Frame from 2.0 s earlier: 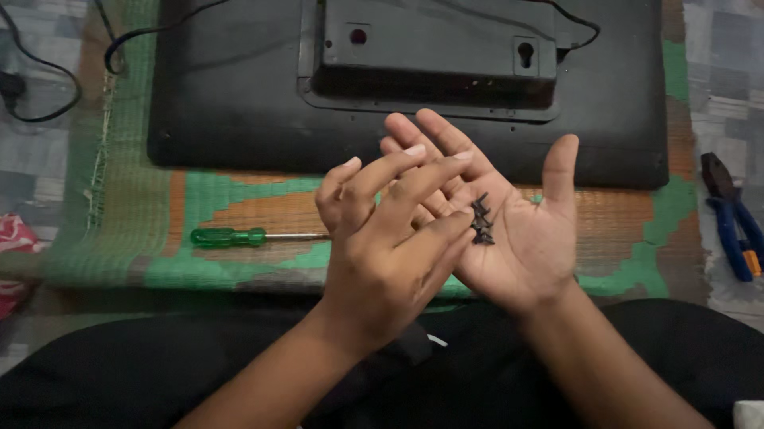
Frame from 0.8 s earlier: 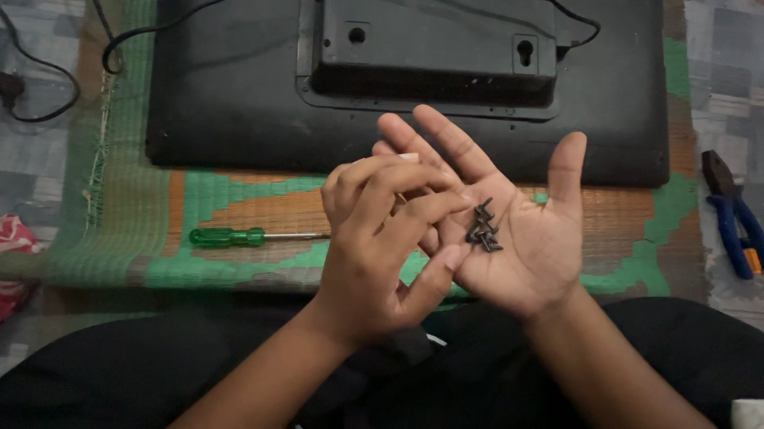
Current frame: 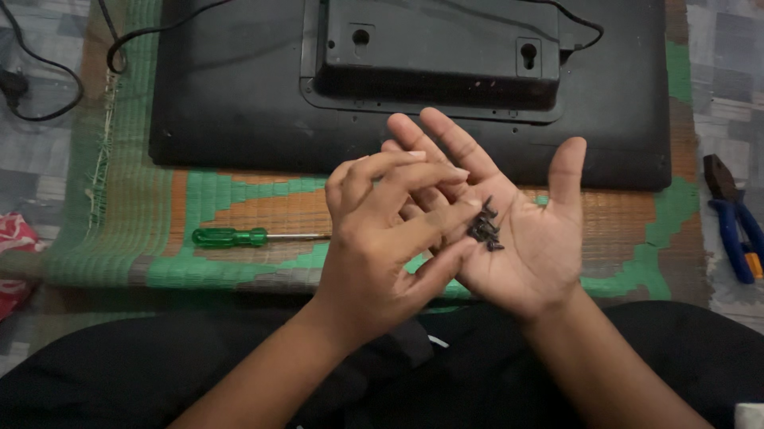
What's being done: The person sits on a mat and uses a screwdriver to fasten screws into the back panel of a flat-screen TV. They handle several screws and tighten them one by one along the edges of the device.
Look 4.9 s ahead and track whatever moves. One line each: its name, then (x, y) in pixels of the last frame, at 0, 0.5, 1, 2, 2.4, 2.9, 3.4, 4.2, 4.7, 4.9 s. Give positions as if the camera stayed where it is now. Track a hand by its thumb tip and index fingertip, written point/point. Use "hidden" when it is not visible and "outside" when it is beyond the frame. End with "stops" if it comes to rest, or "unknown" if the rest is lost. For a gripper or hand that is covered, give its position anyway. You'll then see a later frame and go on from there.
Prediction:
bunch of small black screws: (485, 226) (479, 226) (461, 223) (317, 151) (324, 157) (325, 157) (329, 159) stops
left hand: (470, 249)/(477, 209) (465, 234)/(470, 206) (441, 214)/(431, 203) (232, 142)/(230, 134) (242, 143)/(236, 136) (242, 139)/(237, 134) (248, 143)/(238, 139) (232, 136)/(234, 134) (285, 133)/(282, 120) (317, 151)/(317, 123)
right hand: (586, 137)/(426, 118) (577, 140)/(423, 122) (547, 138)/(408, 130) (368, 89)/(274, 83) (374, 99)/(284, 95) (374, 101)/(285, 94) (380, 103)/(291, 97) (379, 107)/(292, 100) (386, 97)/(282, 91) (394, 100)/(286, 95)

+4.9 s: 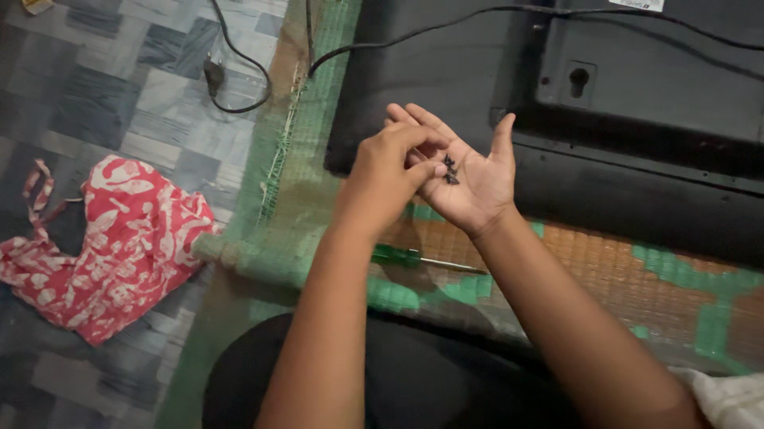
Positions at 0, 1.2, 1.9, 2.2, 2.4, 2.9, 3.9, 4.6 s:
bunch of small black screws: (450, 170) outside outside outside hidden hidden hidden hidden
left hand: (440, 166)/(442, 138) outside outside outside outside outside outside (746, 139)/(747, 142)
right hand: (523, 114)/(412, 107) outside outside outside outside outside outside outside

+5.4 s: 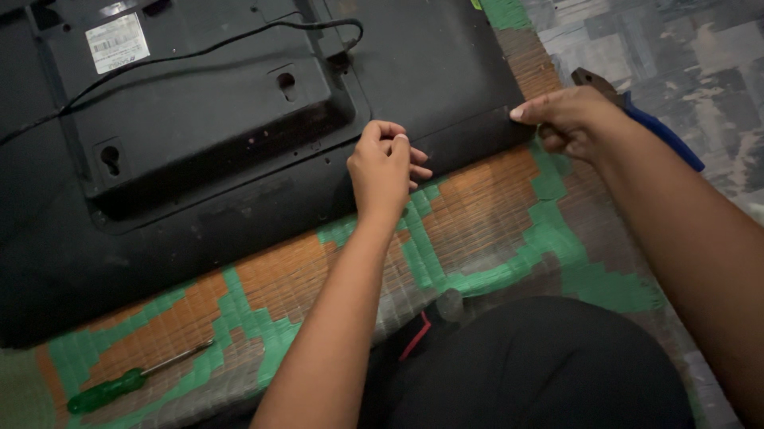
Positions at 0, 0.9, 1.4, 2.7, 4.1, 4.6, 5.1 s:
green-handled screwdriver: (129, 380) (129, 380) (129, 380) (142, 327) outside outside outside
left hand: (398, 135)/(406, 134) (374, 148)/(382, 144) (278, 195)/(288, 188) (124, 332)/(131, 325) outside outside outside
right hand: (516, 114)/(522, 115) (510, 90)/(517, 92) (335, 162)/(339, 159) (167, 331)/(167, 320) (100, 287)/(85, 266) stops

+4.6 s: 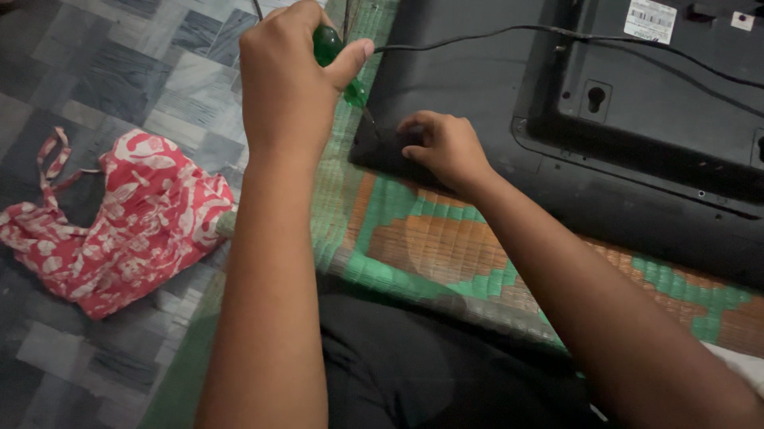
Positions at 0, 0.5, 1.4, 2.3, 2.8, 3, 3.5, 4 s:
green-handled screwdriver: (349, 81) (349, 81) (353, 85) (355, 81) (355, 82) (356, 82) (370, 79) hidden
left hand: (370, 43)/(322, 44) (373, 41)/(323, 42) (375, 49)/(336, 40) (381, 45)/(337, 30) (382, 43)/(339, 27) (381, 43)/(338, 30) (393, 35)/(359, 17) (394, 38)/(369, 36)
right hand: (409, 153)/(405, 128) (409, 155)/(404, 131) (408, 155)/(403, 130) (410, 156)/(384, 134) stops

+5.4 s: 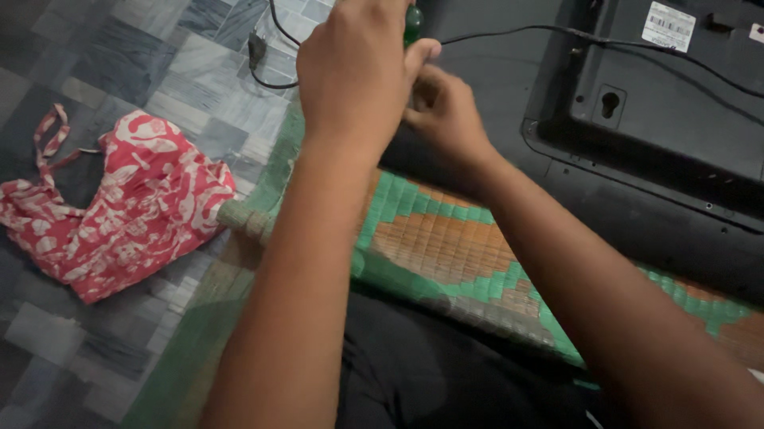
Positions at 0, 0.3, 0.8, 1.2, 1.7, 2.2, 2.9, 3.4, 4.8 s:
green-handled screwdriver: (411, 29) (398, 31) (416, 47) (420, 40) (405, 45) (405, 49) (422, 40) (412, 44) (415, 49)
left hand: (434, 44)/(404, 3) (435, 30)/outside (437, 61)/(416, 30) (427, 45)/outside (419, 47)/outside (444, 46)/outside (427, 53)/(448, 1) (426, 47)/(445, 6) (447, 67)/(426, 28)
right hand: (391, 100)/(389, 72) (400, 98)/(399, 93) (387, 95)/(405, 76) (391, 85)/(389, 82) (393, 78)/(393, 69) (398, 81)/(397, 70) (402, 85)/(401, 56) (393, 88)/(391, 77) (395, 91)/(406, 63)

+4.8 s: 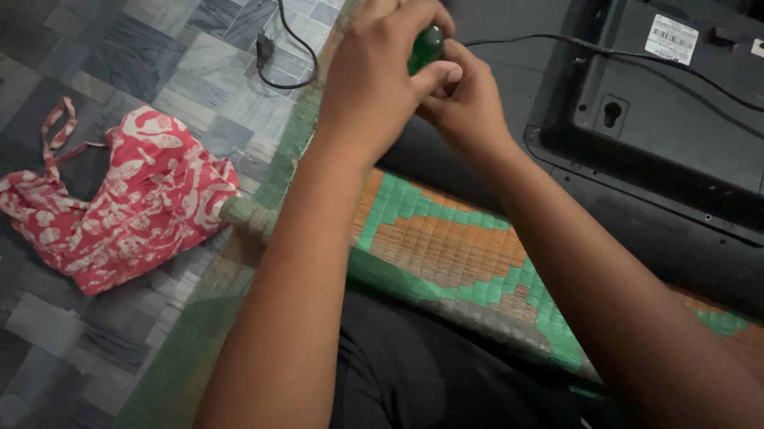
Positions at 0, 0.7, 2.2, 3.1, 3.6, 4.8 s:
green-handled screwdriver: (425, 50) (428, 52) (432, 45) (428, 35) (424, 45) (409, 36)
left hand: (457, 69)/(437, 29) (456, 55)/(457, 11) (456, 60)/(460, 20) (432, 43)/outside (468, 51)/outside (453, 30)/(446, 18)
right hand: (403, 92)/(415, 63) (408, 91)/(410, 86) (402, 86)/(414, 46) (407, 76)/(404, 62) (401, 85)/(419, 75) (400, 81)/(412, 71)

